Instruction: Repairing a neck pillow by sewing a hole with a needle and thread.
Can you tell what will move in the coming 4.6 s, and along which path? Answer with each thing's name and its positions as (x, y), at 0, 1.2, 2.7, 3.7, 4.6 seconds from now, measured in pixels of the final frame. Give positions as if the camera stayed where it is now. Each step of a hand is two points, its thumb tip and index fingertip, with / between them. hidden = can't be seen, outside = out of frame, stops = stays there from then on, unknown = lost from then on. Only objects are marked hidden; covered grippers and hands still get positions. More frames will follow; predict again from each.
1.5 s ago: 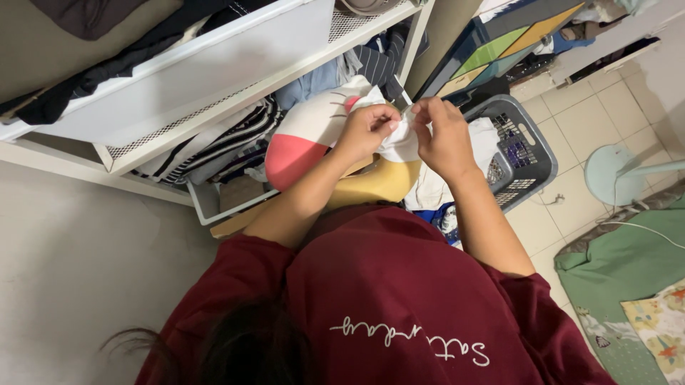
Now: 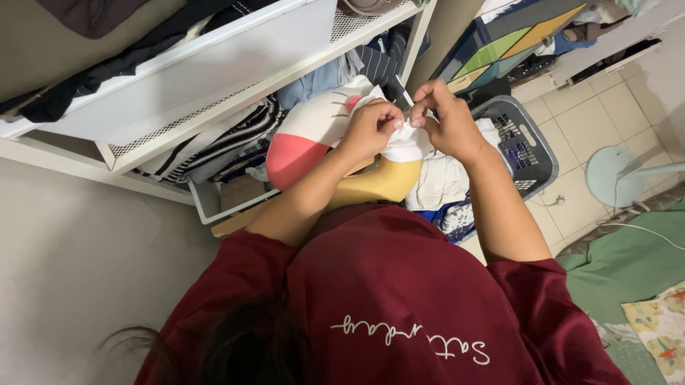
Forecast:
sewing needle with thread: (409, 115) (428, 109) (399, 122) (403, 123) (404, 117)
right hand: (420, 120)/(422, 98) (449, 95)/(452, 97) (413, 130)/(406, 121) (406, 125)/(408, 118) (409, 121)/(410, 122)

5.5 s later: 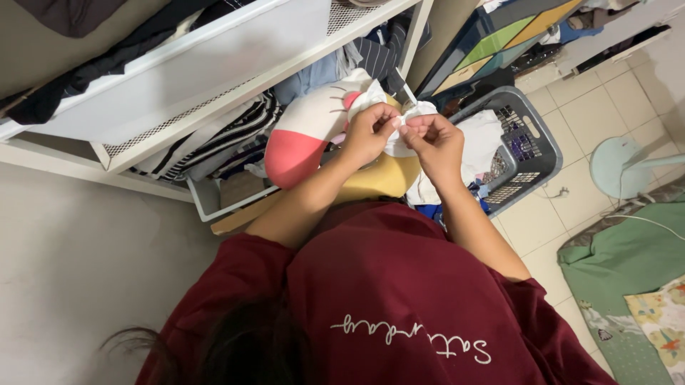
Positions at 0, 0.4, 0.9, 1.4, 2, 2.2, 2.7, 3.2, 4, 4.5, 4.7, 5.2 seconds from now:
sewing needle with thread: (402, 125) (402, 125) (404, 123) (401, 119) (410, 114) (402, 120) (404, 118) (403, 117) (402, 118) (400, 117) (411, 111) (427, 110)
right hand: (405, 129)/(409, 125) (404, 130)/(408, 126) (404, 128)/(411, 121) (403, 123)/(402, 114) (420, 103)/(420, 104) (407, 122)/(409, 121) (413, 122)/(411, 119) (414, 123)/(411, 119) (409, 120)/(410, 117) (405, 120)/(403, 115) (414, 108)/(418, 107) (432, 100)/(436, 103)

